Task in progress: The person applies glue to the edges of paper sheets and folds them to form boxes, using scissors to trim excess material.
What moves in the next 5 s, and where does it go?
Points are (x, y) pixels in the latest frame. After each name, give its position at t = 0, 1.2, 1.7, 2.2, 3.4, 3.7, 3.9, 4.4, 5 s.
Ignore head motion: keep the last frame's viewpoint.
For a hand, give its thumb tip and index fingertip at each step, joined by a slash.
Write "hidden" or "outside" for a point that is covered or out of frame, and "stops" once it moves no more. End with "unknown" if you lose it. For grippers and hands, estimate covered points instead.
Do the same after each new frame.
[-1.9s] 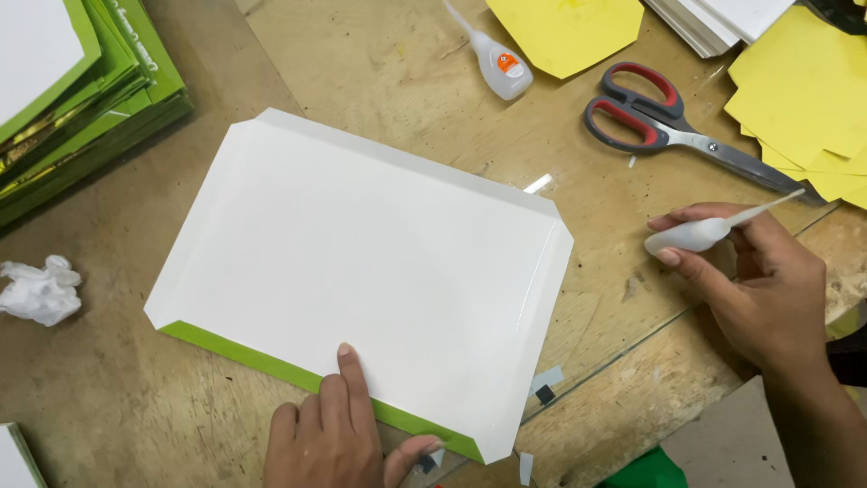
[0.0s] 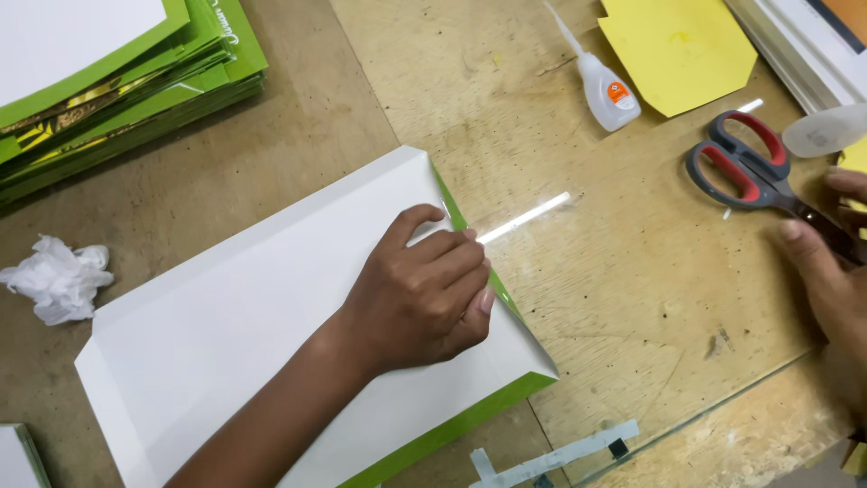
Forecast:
white paper sheet with green folded edges: (314, 350) (301, 361) (300, 364) (297, 338) (309, 332) (304, 335) (307, 340) (304, 351) (304, 349)
gray and red scissors: (810, 217) (796, 313) (614, 249) (584, 261) (651, 397) (660, 405) (683, 406) (606, 257) (578, 249)
left hand: (486, 286)/(474, 282) (469, 324)/(471, 277) (435, 298)/(460, 250) (430, 293)/(463, 247) (457, 302)/(495, 264) (462, 304)/(492, 264) (466, 323)/(496, 270) (502, 369)/(503, 324) (501, 406)/(494, 340)
right hand: (787, 220)/(830, 178) (750, 314)/(705, 195) (525, 308)/(522, 234) (507, 296)/(517, 251) (549, 450)/(580, 362) (570, 462)/(593, 377) (618, 487)/(595, 387) (543, 277)/(502, 238) (483, 322)/(494, 223)

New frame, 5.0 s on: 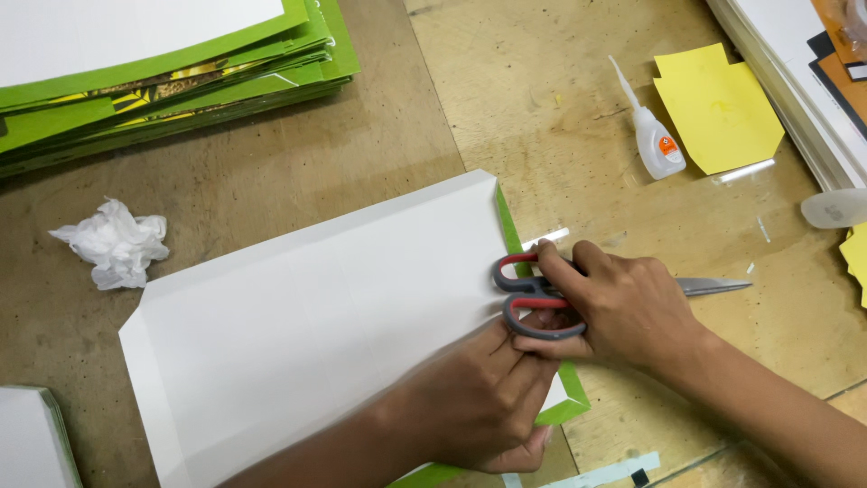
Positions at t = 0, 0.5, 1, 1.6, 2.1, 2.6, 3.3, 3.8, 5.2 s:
white paper sheet with green folded edges: (352, 350) (348, 351) (345, 351) (367, 372) (382, 368) (384, 356) (381, 361) (490, 344) (443, 354)
gray and red scissors: (616, 289) (591, 260) (551, 221) (536, 187) (662, 244) (667, 273) (676, 287) stops
translucent glue bottle with long nozzle: (840, 207) (840, 207) (840, 207) (840, 207) (840, 207) (840, 207) (840, 207) hidden (367, 193)
left hand: (544, 431)/(540, 365) (540, 435)/(558, 351) (535, 422)/(559, 334) (552, 416)/(575, 348) (555, 377)/(573, 338) (401, 249)/(396, 195) (295, 297)/(262, 313) (337, 346)/(302, 382) (324, 336)/(301, 353)
right hand: (519, 346)/(542, 253) (496, 302)/(529, 226) (464, 247)/(504, 195) (464, 186)/(517, 174) (604, 301)/(635, 207) (636, 353)/(625, 255) (775, 302)/(788, 246) (744, 200)/(761, 165) (311, 195)/(333, 200)

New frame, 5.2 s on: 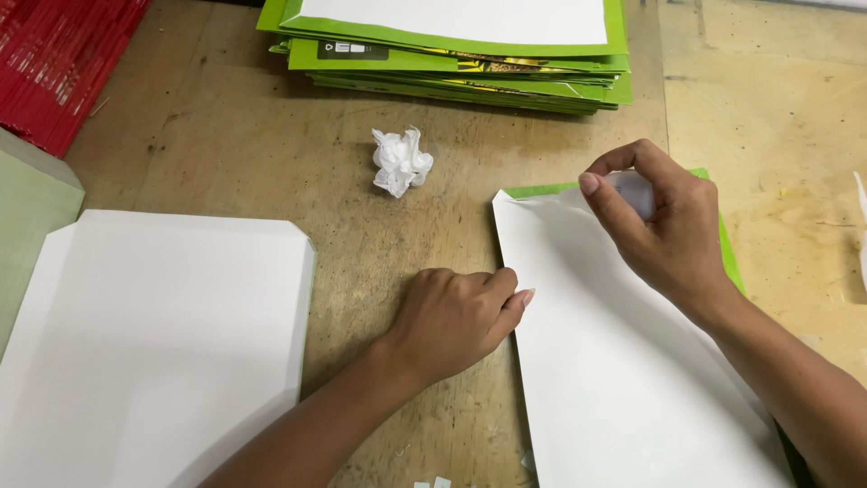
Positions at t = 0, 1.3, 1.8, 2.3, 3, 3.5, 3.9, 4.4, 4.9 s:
white paper sheet with green folded edges: (637, 352) (631, 339) (625, 332) (626, 337) (636, 349) (667, 356) (707, 383) (687, 356) (557, 426)
translucent glue bottle with long nozzle: (623, 195) outside outside (665, 333) (764, 370) outside outside outside outside
left hand: (526, 295)/(497, 300) (507, 288)/(488, 315) (507, 284)/(484, 312) (510, 287)/(484, 309) (511, 287)/(489, 309) (498, 293)/(542, 248) (581, 267)/(644, 234) (767, 301)/(799, 251) (504, 367)/(490, 298)
right hand: (589, 178)/(601, 189) outside outside (611, 330)/(622, 322) (728, 358)/(725, 341) (866, 339)/outside outside outside outside

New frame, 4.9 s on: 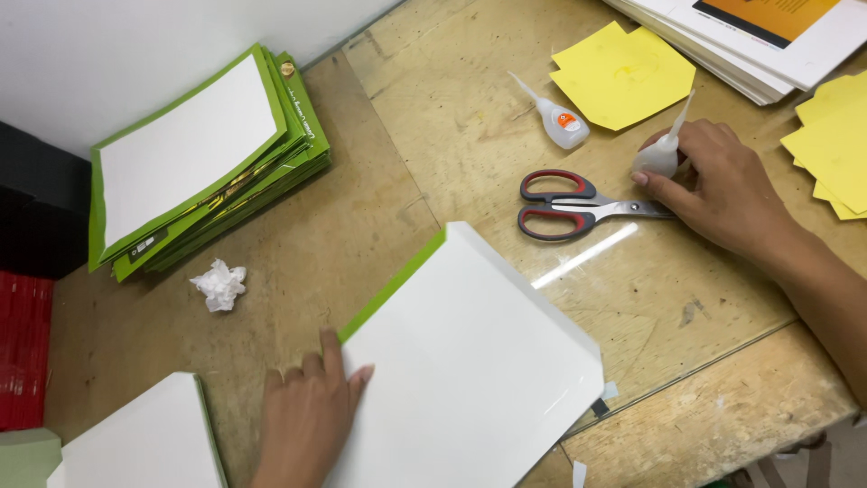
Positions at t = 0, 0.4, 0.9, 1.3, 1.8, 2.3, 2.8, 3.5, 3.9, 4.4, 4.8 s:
white paper sheet with green folded edges: (440, 386) (425, 416) (427, 395) (426, 384) (418, 372) (403, 368) (398, 362) (386, 370) (379, 364) stops
gray and red scissors: (623, 207) (623, 207) (623, 207) (636, 211) (662, 234) (668, 290) (610, 306) (602, 279) (633, 300) (664, 322) (688, 344)
translucent glue bottle with long nozzle: (660, 157) (666, 148) (680, 157) stops
left hand: (369, 371)/(325, 332) (423, 365)/(414, 326) (535, 429)/(579, 378) (469, 317)/(455, 261) (485, 342)/(472, 312) (444, 310)/(452, 314) (437, 306)/(440, 310) (426, 295)/(422, 327) (422, 292)/(415, 331) stops
right hand: (641, 178)/(671, 168) (640, 187)/(673, 135) (582, 254)/(573, 208) (594, 230)/(565, 194) (635, 261)/(597, 200) (575, 327)/(564, 289) (513, 292)/(488, 274) (517, 327)/(525, 298) (545, 307)/(531, 309) (576, 315)/(561, 315) (595, 329)/(582, 328)

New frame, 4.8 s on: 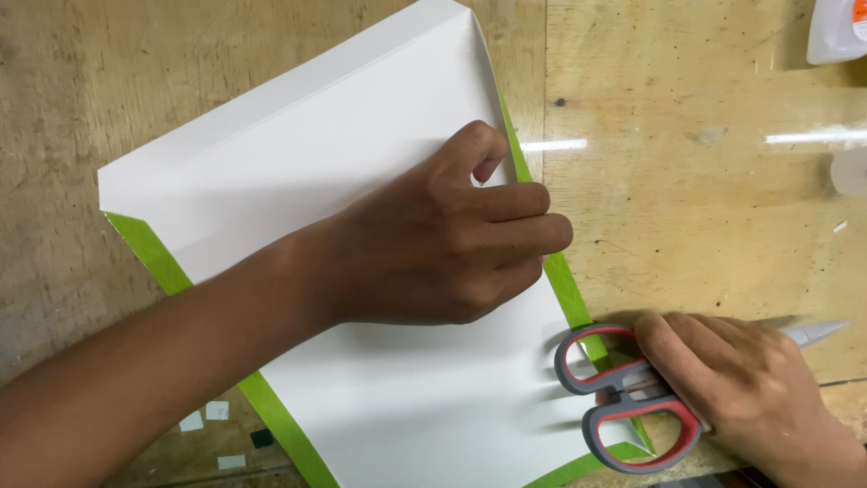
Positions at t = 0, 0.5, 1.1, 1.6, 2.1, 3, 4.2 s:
white paper sheet with green folded edges: (373, 291) (374, 281) (338, 174) (355, 164) (338, 156) (361, 165) (395, 283)
gray and red scissors: (704, 373) (722, 417) (713, 335) (742, 402) (732, 394) (744, 419) (837, 278)
left hand: (527, 211)/(466, 273) (523, 204)/(466, 268) (498, 98)/(473, 135) (496, 87)/(473, 132) (456, 112)/(459, 142) (468, 127)/(502, 124) (534, 247)/(527, 245)
right hand: (658, 337)/(639, 326) (632, 468)/(652, 372) (637, 325)/(626, 293) (677, 394)/(673, 352) (682, 363)/(659, 337) (682, 407)/(674, 361) (709, 243)/(726, 154)

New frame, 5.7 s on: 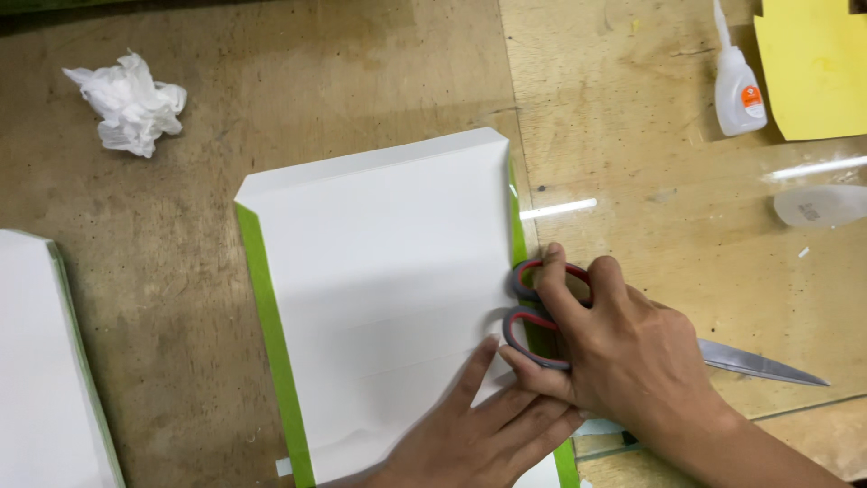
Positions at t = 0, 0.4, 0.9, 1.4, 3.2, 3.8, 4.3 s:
white paper sheet with green folded edges: (404, 346) (395, 342) (391, 336) (393, 338) (404, 335) (401, 330) (424, 322)
gray and red scissors: (650, 339) (625, 324) (593, 277) (573, 221) (555, 86) (548, 72) (555, 62)
left hand: (540, 436)/(581, 408) (538, 445)/(583, 417) (549, 445)/(595, 422) (551, 442)/(595, 420) (552, 421)/(588, 389) (554, 443)/(607, 422) (555, 423)/(605, 410)
right hand: (496, 351)/(548, 253) (468, 328)/(526, 236) (454, 288)/(504, 202) (443, 225)/(492, 165) (460, 18)/(504, 65) outside/(488, 30) outside

